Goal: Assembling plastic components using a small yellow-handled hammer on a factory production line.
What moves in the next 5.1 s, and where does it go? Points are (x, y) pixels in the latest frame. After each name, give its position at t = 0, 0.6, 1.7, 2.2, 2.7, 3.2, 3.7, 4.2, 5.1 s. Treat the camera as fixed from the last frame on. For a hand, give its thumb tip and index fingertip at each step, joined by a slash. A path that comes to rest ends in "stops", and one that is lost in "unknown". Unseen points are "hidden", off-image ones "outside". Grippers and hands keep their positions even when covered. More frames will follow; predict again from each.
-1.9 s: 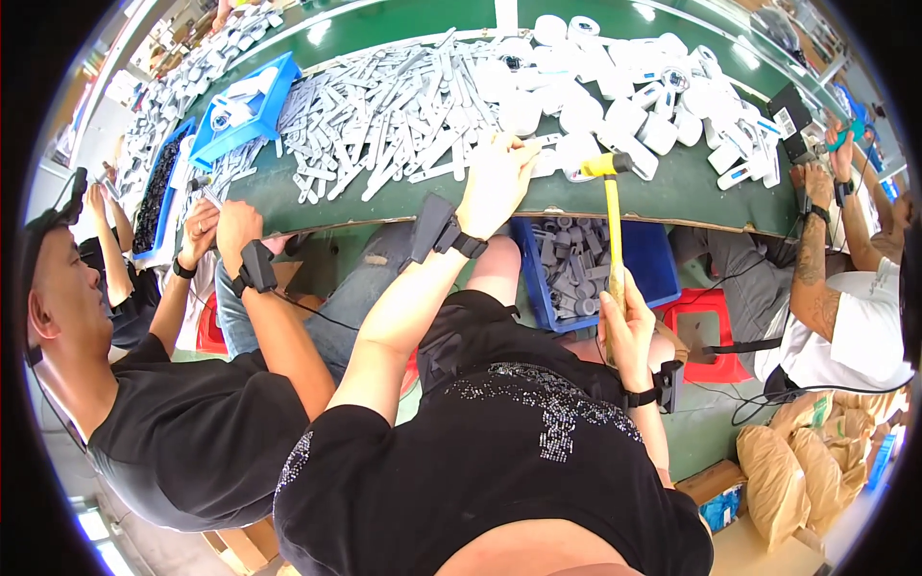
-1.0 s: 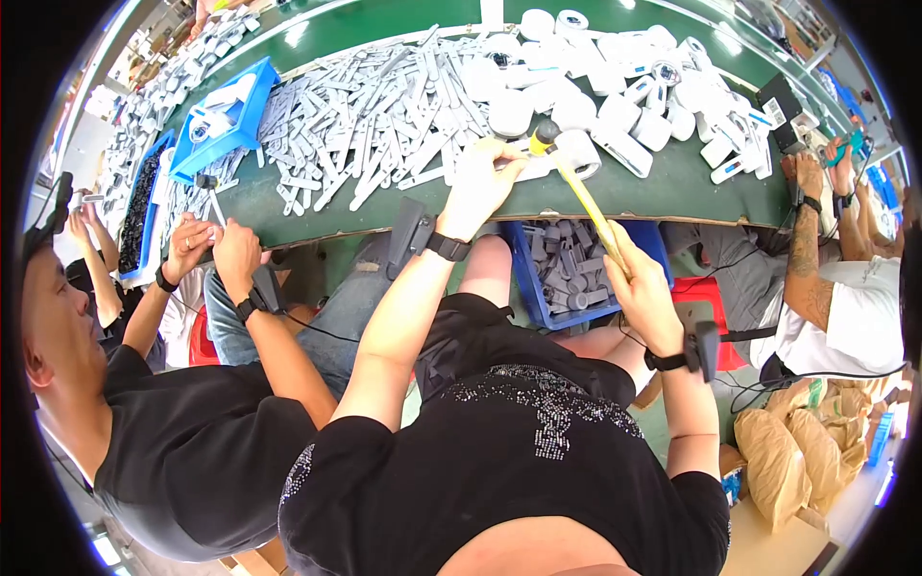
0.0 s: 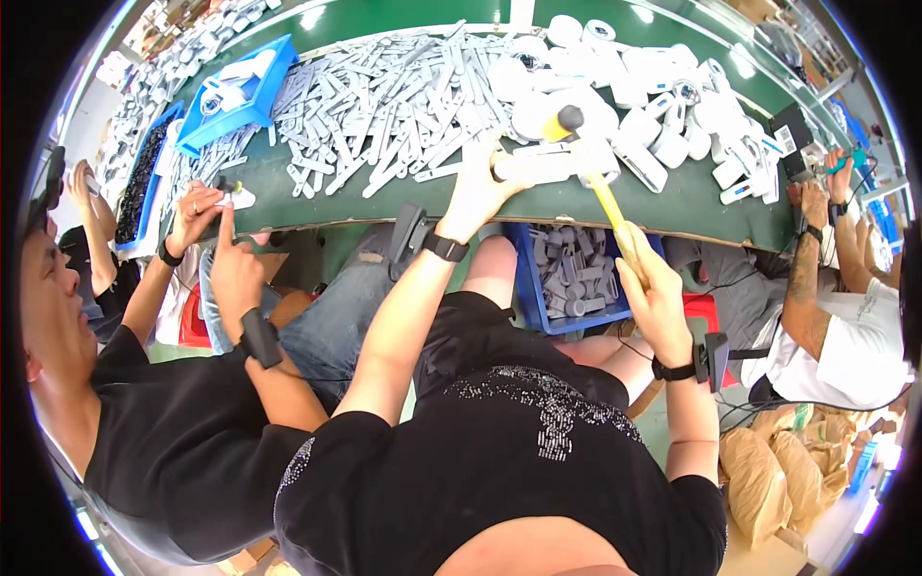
yellow-handled hammer: (609, 204) (562, 225) (605, 212) (614, 214) (648, 212) (619, 223) (607, 226) (688, 227) (662, 217)
white plastic fan body: (562, 161) (567, 159) (560, 162) (568, 162) (579, 165) (574, 174) (572, 175) (580, 191) (573, 189)
left hand: (536, 182)/(512, 134) (534, 182)/(490, 121) (530, 182)/(513, 134) (531, 179)/(532, 149) (545, 183)/(554, 157) (544, 194)/(535, 174) (548, 193)/(540, 181) (549, 207)/(551, 191) (540, 212)/(538, 189)
right hand: (619, 266)/(627, 225) (592, 273)/(593, 235) (616, 269)/(621, 234) (629, 269)/(637, 234) (635, 277)/(650, 244) (631, 286)/(648, 244) (624, 284)/(631, 248) (653, 300)/(675, 262) (624, 292)/(645, 254)

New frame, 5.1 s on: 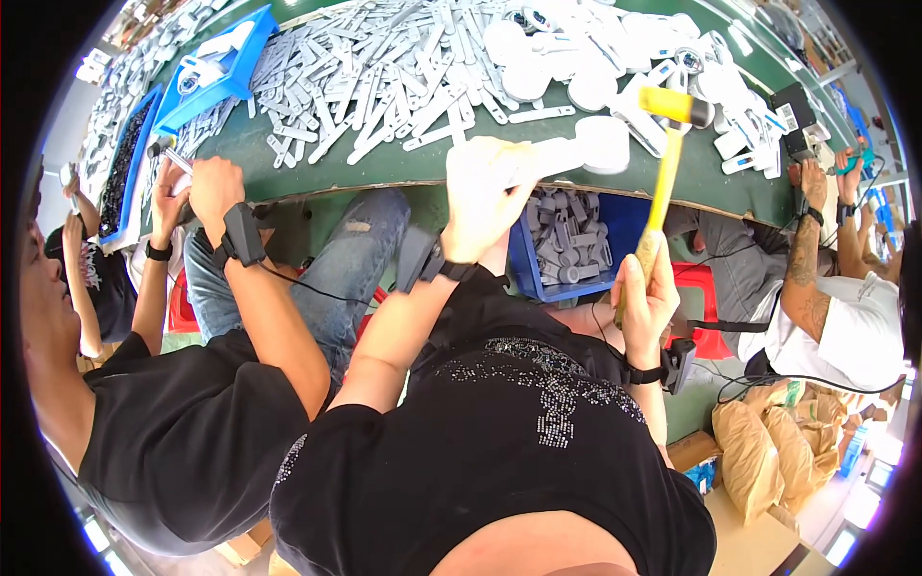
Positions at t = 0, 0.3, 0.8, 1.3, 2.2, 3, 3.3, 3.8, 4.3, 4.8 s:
yellow-handled hammer: (664, 184) (640, 169) (605, 189) (598, 193) (575, 198) (656, 215) (605, 195) (567, 209) (620, 177) (667, 211)
white plastic fan body: (571, 153) (552, 134) (541, 136) (545, 136) (552, 135) (562, 141) (555, 133) (553, 127) (568, 112) (526, 98)
left hand: (536, 176)/(534, 151) (533, 159)/(518, 144) (535, 160)/(520, 157) (537, 155)/(524, 150) (541, 154)/(521, 147) (534, 176)/(531, 163) (535, 163)/(525, 154) (532, 158)/(513, 146) (548, 147)/(546, 120) (522, 119)/(508, 91)
right hand: (624, 260)/(647, 222) (630, 259)/(650, 210) (621, 265)/(626, 222) (623, 258)/(626, 219) (606, 267)/(611, 225) (638, 284)/(658, 248) (619, 269)/(632, 227) (594, 272)/(598, 229) (628, 238)/(642, 200) (641, 274)/(663, 240)

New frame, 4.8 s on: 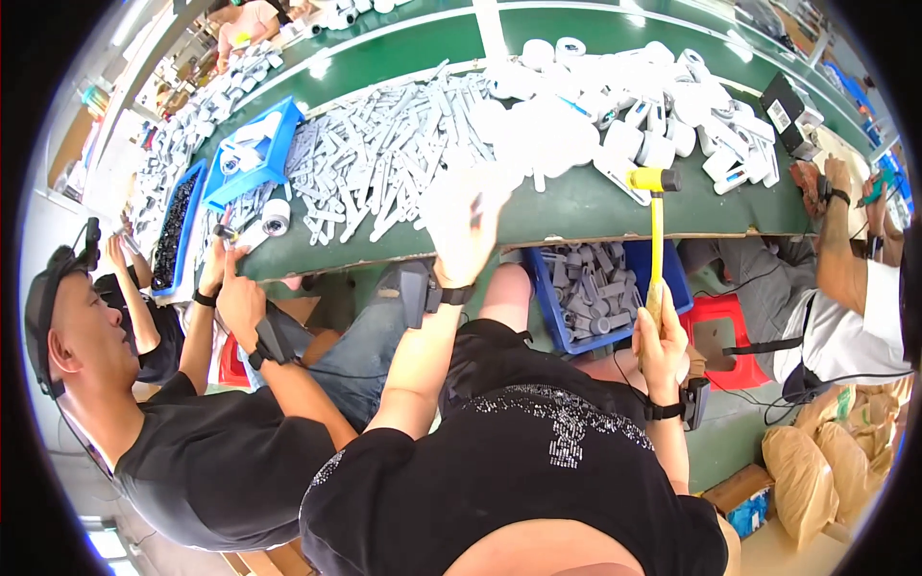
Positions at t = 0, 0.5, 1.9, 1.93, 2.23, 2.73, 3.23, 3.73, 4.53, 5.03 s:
yellow-handled hammer: (657, 245) (682, 259) (675, 288) (674, 287) (660, 284) (660, 281) (660, 276) (657, 278) (618, 239) (599, 225)
white plastic fan body: (497, 170) (417, 32) (346, 85) stops
white plastic fan body: hidden hidden (567, 191) (567, 190) (554, 178) (543, 182) (542, 180) (549, 183) stops
gray plastic strip: hidden hidden hidden hidden hidden (446, 174) (503, 172) (522, 190) stops
left hand: (498, 189)/(480, 167) (399, 36)/(386, 28) (548, 241)/(569, 221) (546, 245)/(568, 229) (533, 214)/(555, 209) (460, 183)/(450, 174) (508, 168)/(503, 159) (528, 195)/(527, 179) (530, 199)/(533, 182) (535, 199)/(532, 193)
right hand: (640, 311)/(658, 274) (654, 314)/(671, 285) (649, 350)/(667, 320) (646, 351)/(664, 321) (639, 348)/(652, 319) (639, 341)/(654, 311) (637, 342)/(654, 311) (633, 344)/(651, 309) (619, 304)/(632, 267) (625, 273)/(629, 233)

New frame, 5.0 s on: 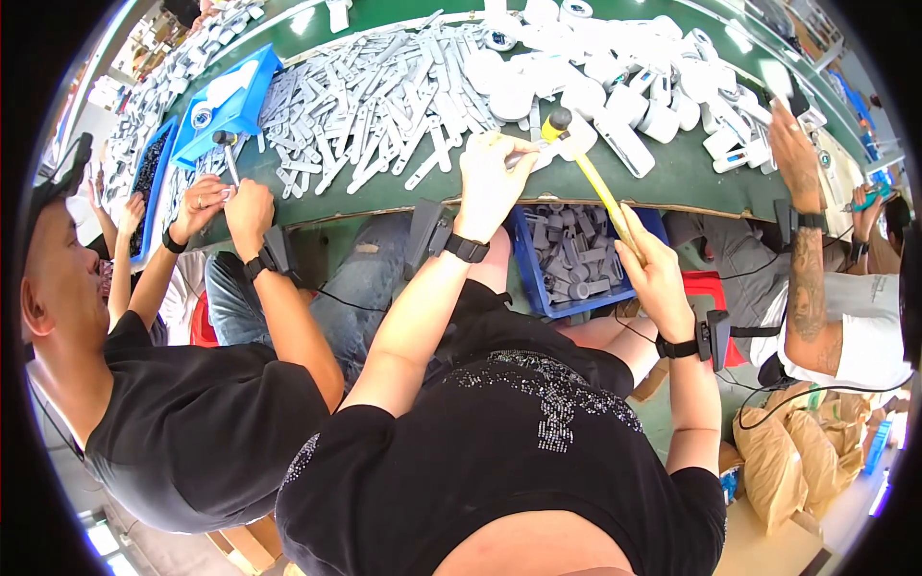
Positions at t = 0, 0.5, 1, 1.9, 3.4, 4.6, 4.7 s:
yellow-handled hammer: (601, 192) (609, 173) (609, 173) (568, 201) (586, 198) (628, 226) (627, 227)
white plastic fan body: (552, 147) (553, 148) (553, 148) (548, 149) (547, 146) (531, 142) (531, 142)
left hand: (533, 159)/(531, 152) (532, 157)/(531, 152) (534, 155)/(530, 149) (526, 172)/(506, 160) (526, 169)/(509, 158) (464, 128)/(465, 113) (465, 127)/(464, 112)
right hand: (624, 244)/(632, 203) (631, 239)/(636, 199) (633, 236)/(643, 194) (601, 255)/(603, 213) (607, 256)/(611, 218) (621, 292)/(635, 256) (620, 292)/(634, 256)

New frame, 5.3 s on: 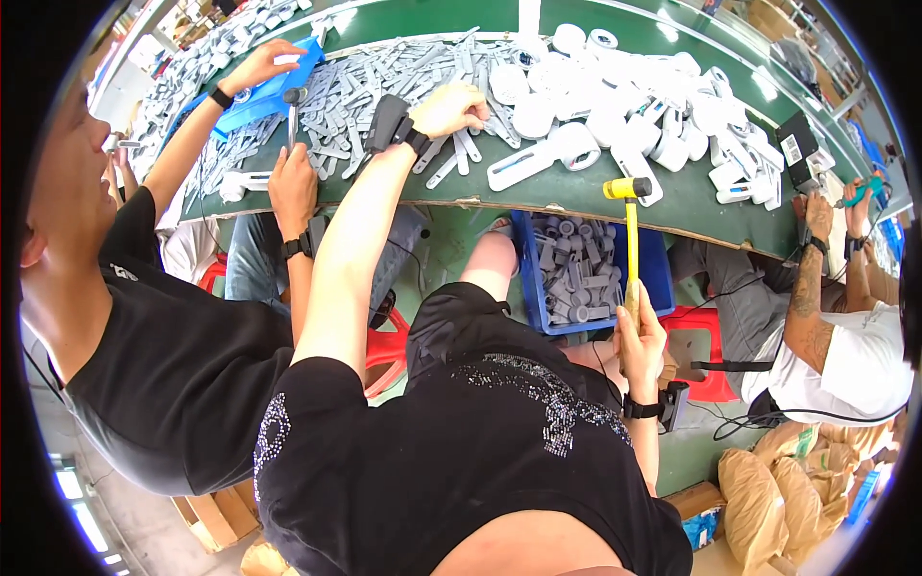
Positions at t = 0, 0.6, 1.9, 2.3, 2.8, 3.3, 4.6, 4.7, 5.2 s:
yellow-handled hammer: (632, 251) (625, 249) (586, 200) (601, 183) (598, 184) (572, 204) (532, 212) (573, 209) (534, 216)
gray plastic strip: (487, 120) (531, 153) (528, 152) (526, 154) (530, 154) hidden hidden hidden hidden
left hand: (480, 125)/(481, 114) (534, 167)/(524, 147) (528, 158)/(528, 142) (528, 160)/(524, 154) (530, 161)/(528, 157) (514, 174)/(503, 158) (520, 172)/(483, 130) stops
right hand: (618, 310)/(634, 279) (611, 310)/(627, 277) (597, 256)/(606, 218) (609, 244)/(618, 205) (612, 245)/(620, 203) (599, 265)/(603, 226) (568, 264)/(565, 224) (583, 262)/(586, 225) (560, 267)/(559, 226)

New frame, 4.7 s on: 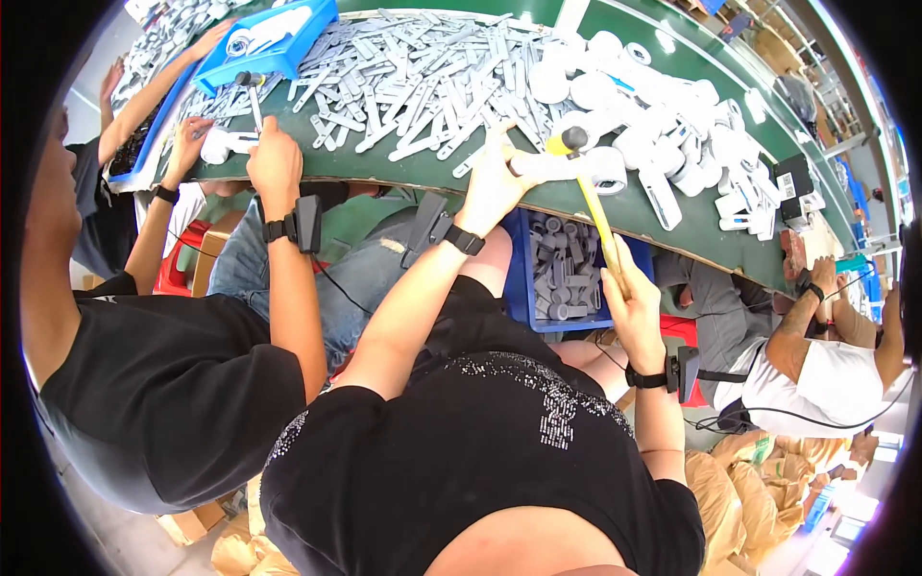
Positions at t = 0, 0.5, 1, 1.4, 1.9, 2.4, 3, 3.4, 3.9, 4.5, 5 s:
yellow-handled hammer: (599, 219) (562, 221) (609, 215) (645, 229) (662, 265) (682, 279) (674, 297) (654, 273) stops
white plastic fan body: (573, 167) (577, 166) (576, 166) (577, 175) outside outside stops
white plastic fan body: (658, 187) (658, 187) (658, 187) (658, 187) (658, 187) (658, 187) (621, 162) (596, 166) stops
gray plastic strip: hidden hidden hidden hidden hidden hidden (471, 159) (471, 159) (476, 157) (490, 123) (579, 149)
left hand: (546, 173)/(514, 121) (545, 173)/(515, 125) (543, 179)/(549, 148) (544, 179)/(562, 158) outside (648, 129)/(654, 114) (612, 211)/(626, 198) (558, 190)/(593, 163) (470, 165)/(457, 155) (483, 97)/(484, 93) (582, 154)/(584, 145)
right hand: (602, 273)/(610, 237) (580, 275)/(586, 235) (623, 273)/(634, 239) (629, 292)/(648, 259) (640, 316)/(657, 291) (653, 320)/(671, 301) (646, 337)/(664, 316) (629, 323)/(646, 299) stops

